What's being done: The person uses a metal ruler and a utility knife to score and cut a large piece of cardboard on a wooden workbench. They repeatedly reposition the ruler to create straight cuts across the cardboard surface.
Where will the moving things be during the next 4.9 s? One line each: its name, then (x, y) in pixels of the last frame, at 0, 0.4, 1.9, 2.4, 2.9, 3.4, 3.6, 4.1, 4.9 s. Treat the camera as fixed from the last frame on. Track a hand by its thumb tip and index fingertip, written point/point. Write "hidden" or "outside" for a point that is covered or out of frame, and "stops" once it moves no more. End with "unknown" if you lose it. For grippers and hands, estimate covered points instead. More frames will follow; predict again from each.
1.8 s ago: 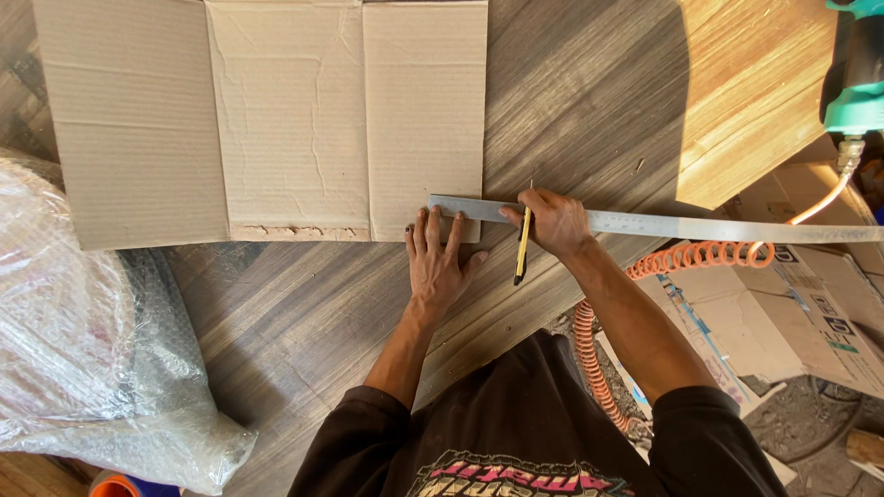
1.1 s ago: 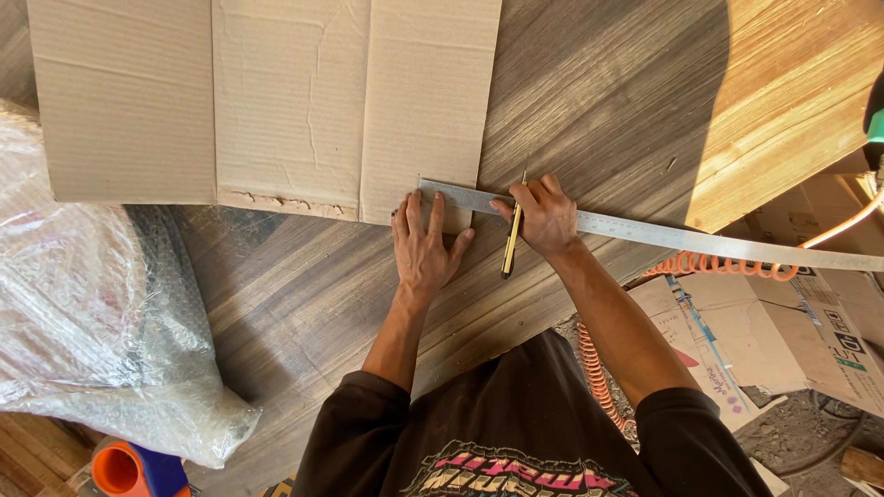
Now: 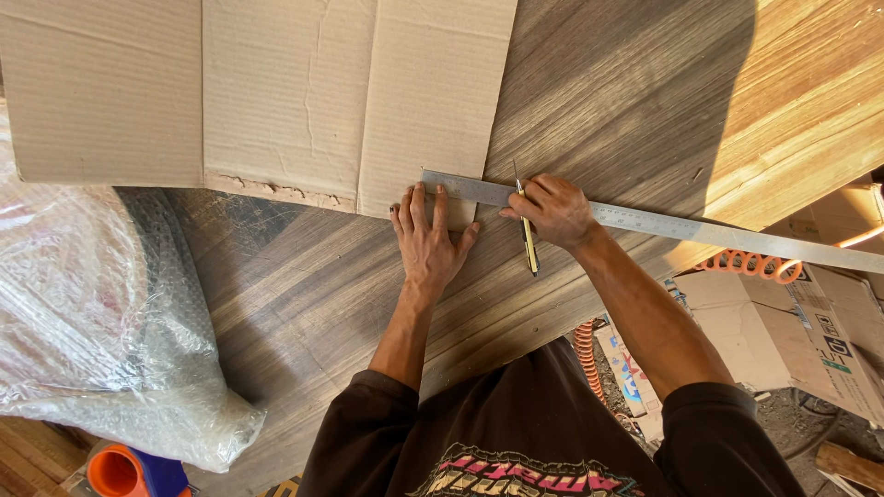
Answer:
long metal ruler: (660, 225) (651, 221) (643, 225) (636, 218) (638, 219) (641, 222) stops

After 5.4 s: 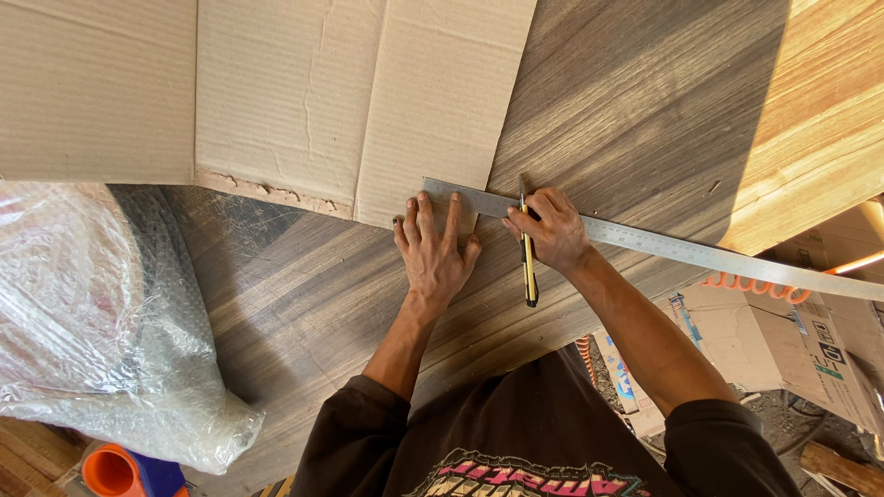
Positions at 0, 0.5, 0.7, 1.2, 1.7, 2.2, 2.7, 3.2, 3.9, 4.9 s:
long metal ruler: (658, 244) (658, 249) (655, 247) (654, 247) (598, 236) (605, 236) stops
yellow utility knife: (528, 250) (527, 251) (529, 248) (528, 246) (542, 208) (508, 180) (458, 171) (451, 178) (446, 174) (466, 178)
left hand: (471, 238)/(454, 195) (485, 247)/(458, 198) (492, 248)/(458, 198) (495, 210)/(449, 190) (491, 212)/(445, 190) (477, 203)/(441, 188) (481, 206)/(446, 189) (467, 196)/(449, 188) (466, 204)/(450, 186) (476, 205)/(447, 184)
right hand: (510, 215)/(512, 214) (509, 216)/(514, 218) (510, 214)/(514, 214) (510, 214)/(512, 213) (528, 214)/(496, 178) (506, 176)/(459, 154) (469, 182)/(464, 174) (477, 180)/(474, 179) (470, 175)/(473, 174) (491, 183)/(494, 179)

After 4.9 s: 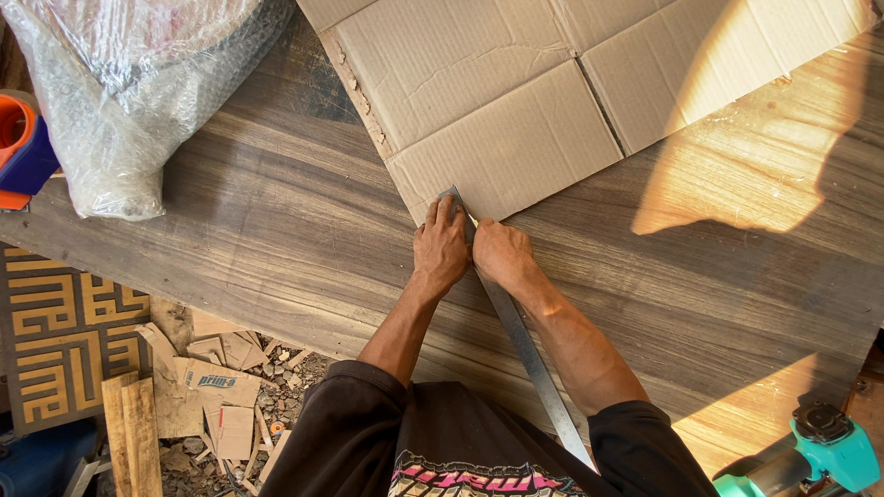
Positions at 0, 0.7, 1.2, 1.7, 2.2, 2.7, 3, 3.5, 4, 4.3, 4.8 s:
flattened cardboard box: (552, 69) (552, 69) (552, 69) (552, 69) (552, 69) (552, 69) (555, 56) (573, 77) (601, 96) (644, 59) (423, 36)
long metal ruler: (522, 342) (522, 341) (522, 342) (521, 346) (529, 343) (533, 342) (538, 350) (536, 371) (546, 367) (572, 365) (540, 367)
yellow utility knife: (474, 221) (481, 237) (487, 249) (493, 258) (517, 253) (530, 247) (539, 249) (548, 264) (566, 267) (602, 272) (542, 264)
left hand: (464, 241)/(461, 210) (469, 251)/(459, 212) (469, 250)/(459, 212) (470, 251)/(459, 210) (453, 235)/(430, 207) (438, 224)/(428, 208) (459, 241)/(450, 227) (477, 259)/(458, 233) (462, 291)/(468, 249) (434, 306)/(445, 280) (185, 241)/(153, 229)
right hand: (486, 239)/(488, 241) (492, 253)/(495, 254) (499, 265)/(501, 268) (479, 278)/(502, 276) (497, 268)/(518, 263) (509, 259)/(527, 260) (518, 261)/(537, 264) (524, 273)/(543, 278) (545, 268)/(561, 276) (579, 271)/(595, 278) (519, 270)/(535, 277)

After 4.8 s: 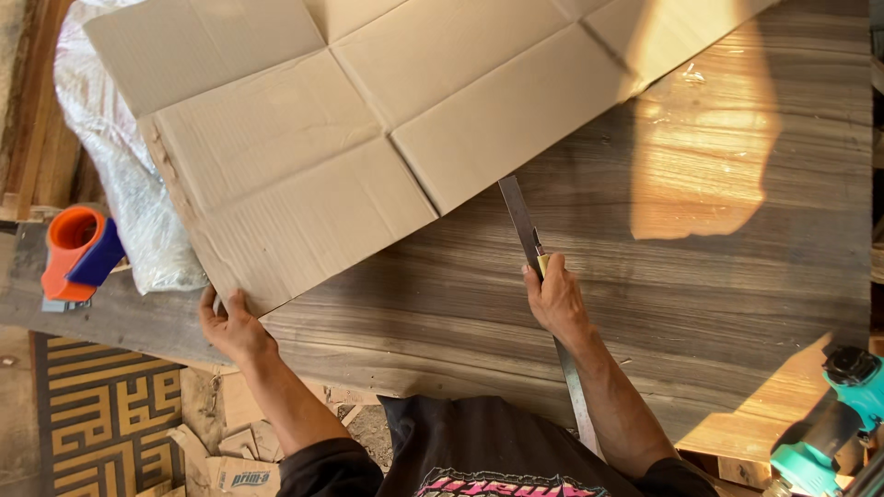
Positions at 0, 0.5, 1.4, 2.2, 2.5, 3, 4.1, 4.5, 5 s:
flattened cardboard box: (407, 97) (380, 101) (433, 122) stops
long metal ruler: (564, 353) (551, 350) (559, 361) (506, 250) (488, 243) (473, 247) (517, 353) (511, 350) (504, 352)
yellow utility knife: (543, 260) (522, 255) (534, 260) (520, 283) (506, 284) (487, 281) (509, 285) stops
left hand: (235, 291)/(209, 284) (412, 248)/(388, 241) (382, 250)/(376, 255) (475, 255)/(451, 214) (463, 261)/(422, 215) (478, 287)/(452, 223) (481, 255)/(454, 218) stops
right hand: (523, 268)/(540, 273) (505, 264)/(524, 268) (517, 269)/(532, 272) (507, 292)/(527, 296) (494, 291)/(513, 295) (480, 284)/(497, 289) (497, 291)/(500, 285) stops

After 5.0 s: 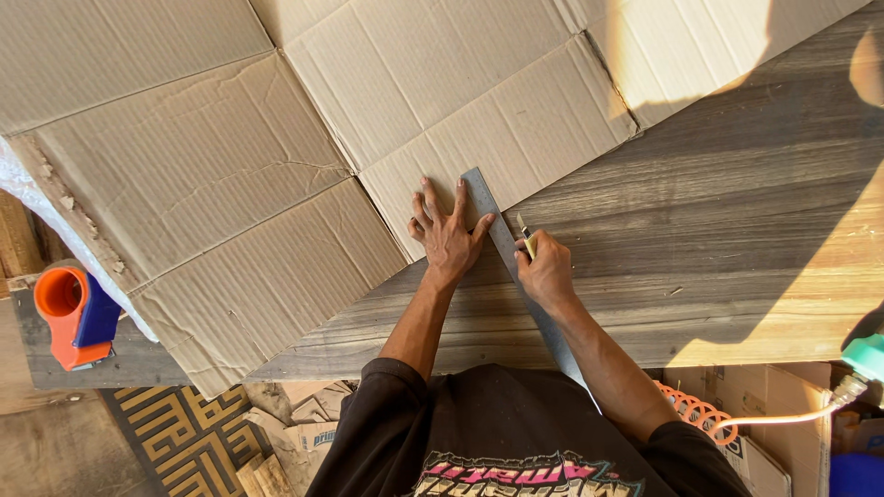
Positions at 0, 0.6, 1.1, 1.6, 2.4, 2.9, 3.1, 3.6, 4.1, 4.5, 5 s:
yellow utility knife: (529, 246) (528, 243) (533, 241) (535, 238) (533, 237) (527, 235) (528, 233) (534, 231) stops
left hand: (495, 218)/(461, 181) (494, 219)/(468, 184) (496, 222)/(469, 185) (496, 219)/(470, 184) (495, 219)/(468, 184) (496, 220)/(469, 184) (501, 226)/(469, 182) (503, 226)/(470, 182) (503, 226)/(470, 184) (502, 225)/(477, 188) (501, 223)/(482, 189)

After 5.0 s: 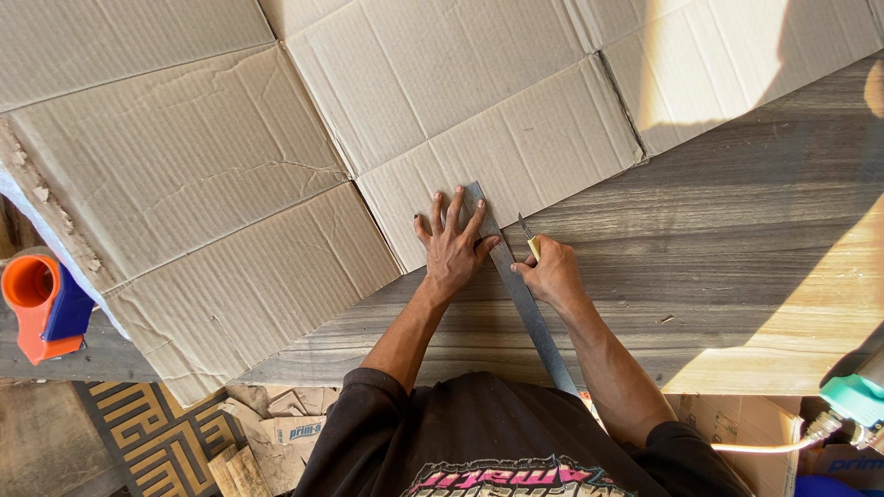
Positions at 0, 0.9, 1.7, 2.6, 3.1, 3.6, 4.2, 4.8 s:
yellow utility knife: (535, 247) (534, 239) (512, 215) (517, 223) (488, 200) (485, 197) (486, 196) (590, 169)
left hand: (500, 240)/(483, 203) (509, 264)/(483, 204) (507, 262)/(472, 200) (503, 260)/(473, 199) (498, 260)/(474, 197) (497, 258)/(476, 197) (499, 259)/(476, 196) (507, 261)/(475, 199)
right hand: (516, 268)/(530, 262) (525, 254)/(530, 241) (505, 227)/(516, 232) (508, 237)/(516, 229) (485, 211)/(498, 213) (488, 210)/(499, 210) (487, 210)/(498, 211) (507, 176)/(524, 181)

